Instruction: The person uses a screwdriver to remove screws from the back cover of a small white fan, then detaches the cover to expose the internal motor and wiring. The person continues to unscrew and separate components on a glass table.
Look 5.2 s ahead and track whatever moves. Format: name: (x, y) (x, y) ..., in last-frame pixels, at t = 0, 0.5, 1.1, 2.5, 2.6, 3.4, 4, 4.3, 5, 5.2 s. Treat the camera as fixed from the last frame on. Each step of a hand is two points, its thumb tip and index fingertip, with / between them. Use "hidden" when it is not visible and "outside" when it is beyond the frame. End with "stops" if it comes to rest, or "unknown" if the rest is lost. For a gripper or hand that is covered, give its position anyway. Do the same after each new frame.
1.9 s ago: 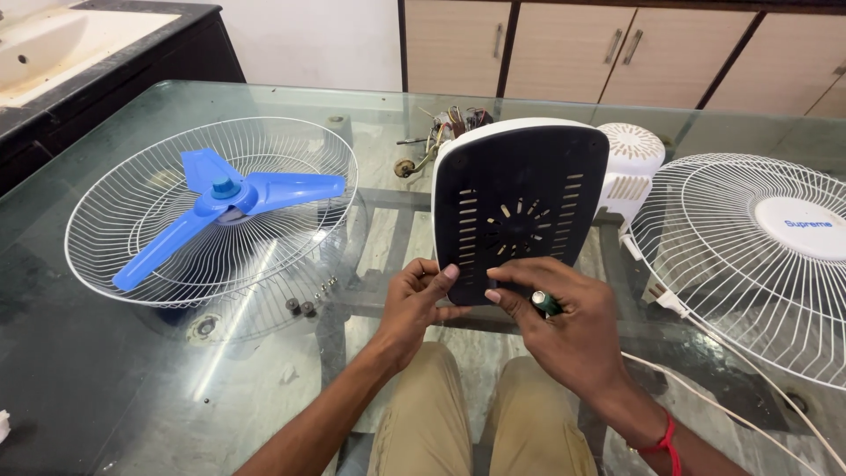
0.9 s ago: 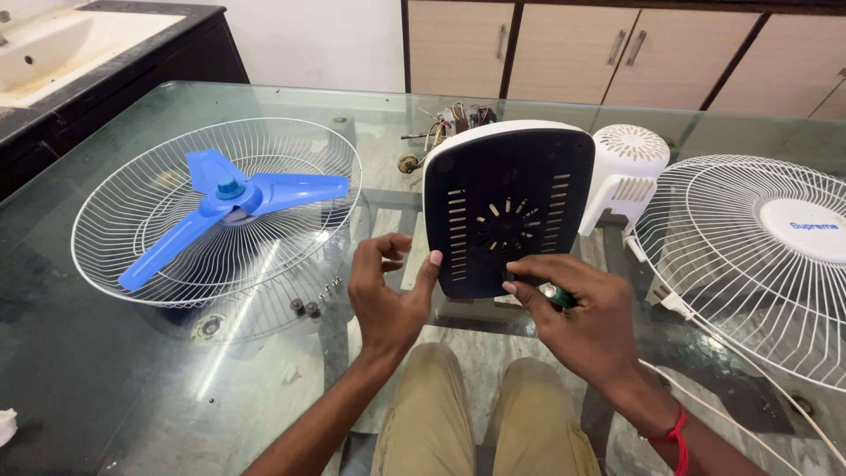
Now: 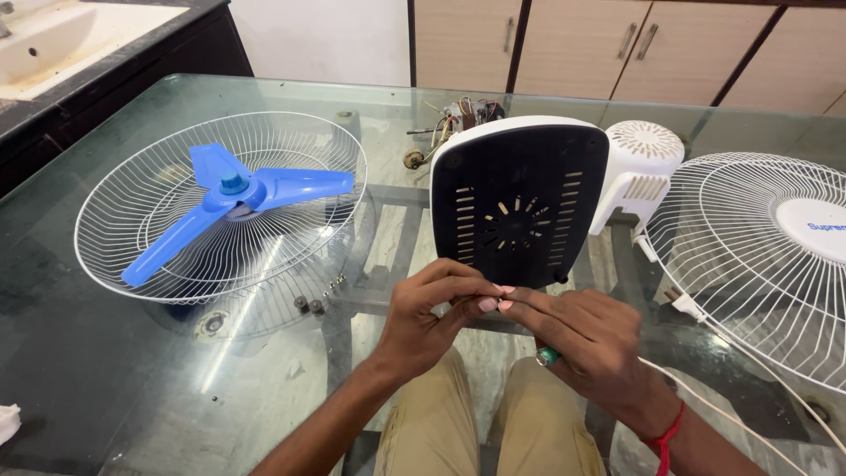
white fan body with black base cover: (518, 214) (518, 214) (518, 214) (518, 214) (518, 214) (518, 214) (521, 215) (511, 213) (493, 186) (472, 156)
green-handled screwdriver: (546, 354) (549, 354) (554, 333) (524, 327) (535, 318) (640, 252) (600, 255) (578, 248) hidden hidden
small black rubber foot: (501, 300) (498, 310) hidden (278, 331) (277, 322) stops
left hand: (492, 304)/(500, 290) (489, 305)/(487, 297) (358, 262)/(354, 260) (283, 305)/(286, 305) (317, 280)/(321, 272) (534, 218)/(534, 206) (533, 177)/(532, 156) (507, 179)/(428, 95) (476, 147)/(364, 58) (498, 129)/(440, 61)
right hand: (533, 324)/(507, 303) (527, 324)/(514, 308) (523, 307)/(516, 318) (484, 325)/(491, 318) (494, 311)/(502, 305) (644, 255)/(626, 234) (571, 256)/(575, 229) (561, 252)/(564, 241) (562, 228)/(551, 230) (555, 203)/(545, 211)

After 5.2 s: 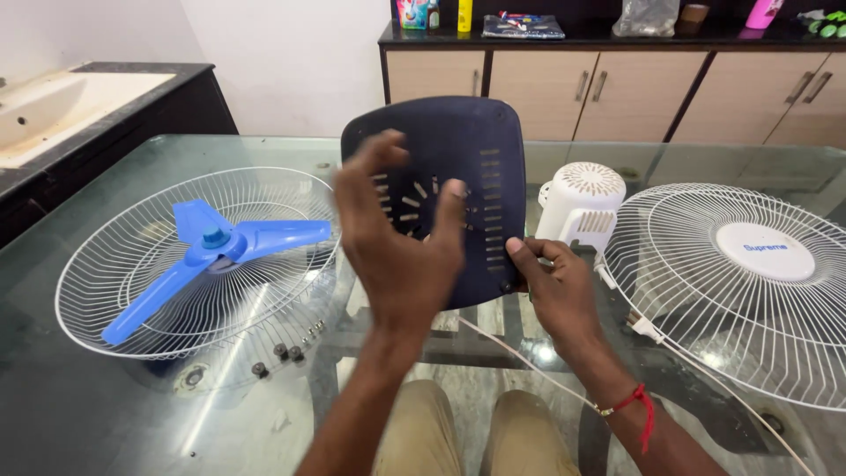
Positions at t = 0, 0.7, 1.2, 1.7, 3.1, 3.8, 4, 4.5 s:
white fan body with black base cover: (436, 205) (426, 150) (430, 138) (428, 139) (426, 128) stops
green-handled screwdriver: hidden (516, 247) (514, 243) (514, 248) (599, 171) (573, 182) (553, 192) (522, 214)
left hand: (449, 188)/(392, 137) (450, 222)/(457, 230) (435, 227)/(450, 237) (391, 202)/(442, 200) (343, 216)/(410, 194) (342, 209)/(412, 188) (343, 212)/(415, 188) (345, 216)/(421, 192)
right hand: (514, 244)/(508, 250) (502, 192)/(491, 210) (501, 191)/(490, 207) (500, 193)/(487, 209) (569, 164)/(580, 136) (535, 188)/(570, 146) (515, 209)/(584, 160) (492, 227)/(555, 194)

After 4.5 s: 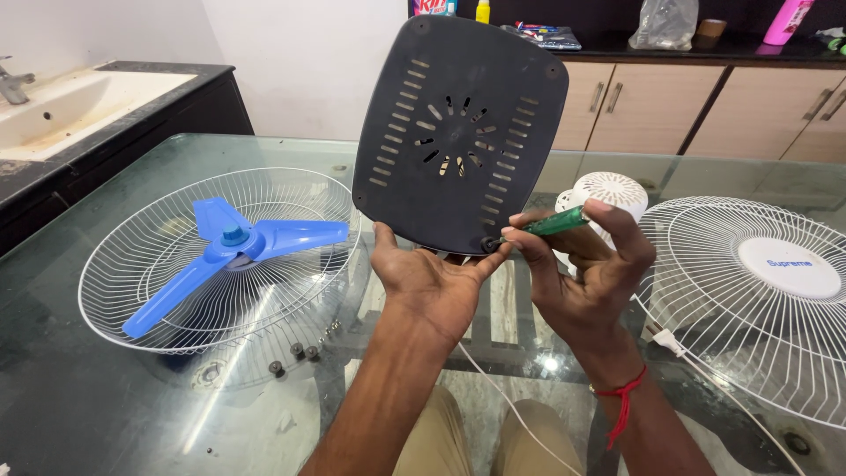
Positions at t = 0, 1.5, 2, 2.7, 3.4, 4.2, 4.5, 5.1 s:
white fan body with black base cover: (456, 136) (465, 133) (461, 132) (464, 130) (464, 130) (459, 124) stops
green-handled screwdriver: (551, 225) (532, 225) (529, 228) (518, 233) (512, 232) (532, 219) (530, 214) (529, 213)
left hand: (374, 220)/(446, 200) (382, 219)/(463, 207) (380, 223)/(459, 215) (381, 222)/(463, 215) (380, 222)/(464, 219) (380, 214)/(459, 212) (380, 214)/(454, 212) (382, 211)/(452, 208)
right hand: (520, 236)/(587, 206) (509, 246)/(541, 212) (515, 232)/(538, 212) (510, 239)/(524, 222) (511, 235)/(519, 214) (518, 234)/(550, 204) (523, 229)/(548, 199) (523, 222)/(548, 189)

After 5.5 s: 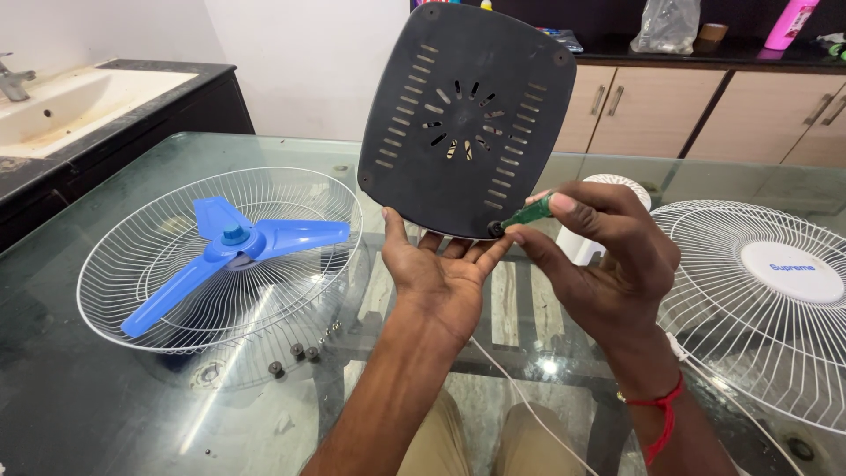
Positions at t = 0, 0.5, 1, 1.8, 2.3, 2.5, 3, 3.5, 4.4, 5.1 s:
right hand: (513, 240)/(556, 204) (526, 228)/(554, 205) (525, 229)/(557, 206) (532, 221)/(546, 196) (520, 228)/(533, 212) (523, 226)/(541, 208) (518, 229)/(537, 210) (513, 232)/(534, 214) (513, 228)/(542, 188) (513, 231)/(538, 200)

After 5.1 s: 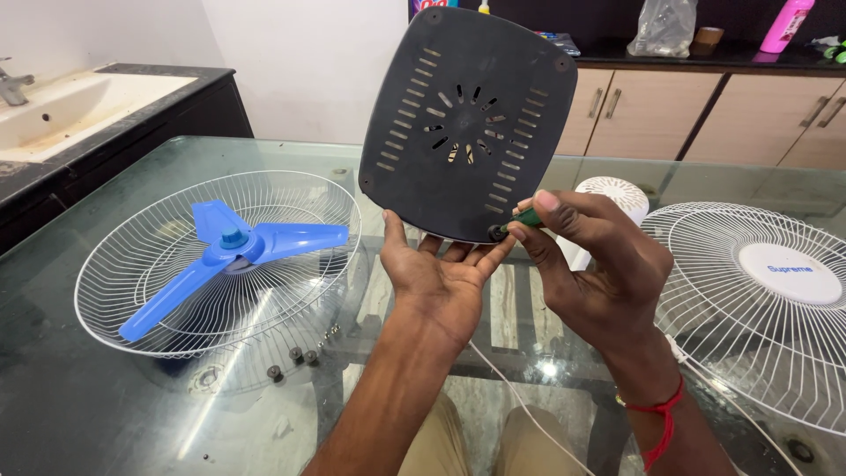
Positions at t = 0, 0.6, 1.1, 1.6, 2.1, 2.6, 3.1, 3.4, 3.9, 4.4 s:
right hand: (513, 233)/(537, 202) (509, 246)/(542, 198) (523, 233)/(564, 191) (510, 237)/(549, 204) (511, 235)/(538, 207) (519, 231)/(562, 204) (512, 232)/(527, 213) (515, 234)/(539, 206) (513, 233)/(532, 211) (506, 250)/(539, 212)

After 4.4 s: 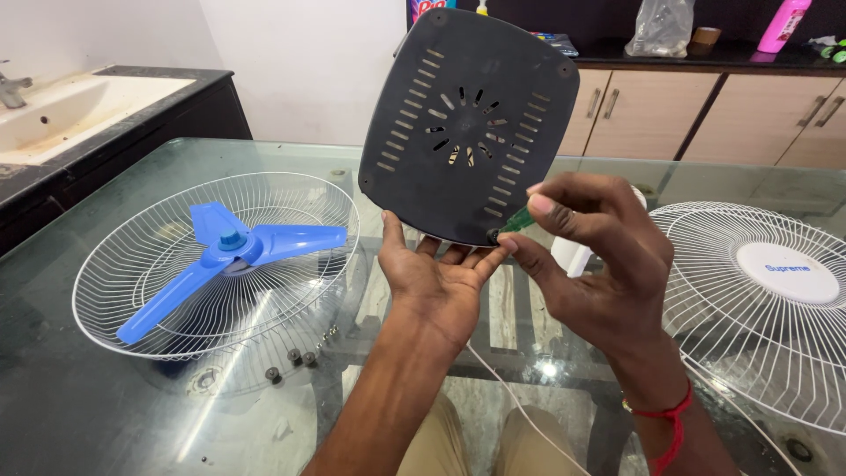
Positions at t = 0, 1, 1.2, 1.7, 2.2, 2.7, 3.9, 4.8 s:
green-handled screwdriver: (520, 219) (528, 214) (544, 209) (540, 216) (536, 216) (536, 222) (532, 217) (546, 216)
right hand: (505, 250)/(538, 212) (515, 231)/(552, 204) (525, 225)/(569, 210) (530, 224)/(562, 208) (525, 230)/(561, 210) (532, 226)/(559, 210) (528, 224)/(548, 207) (545, 215)/(573, 204)

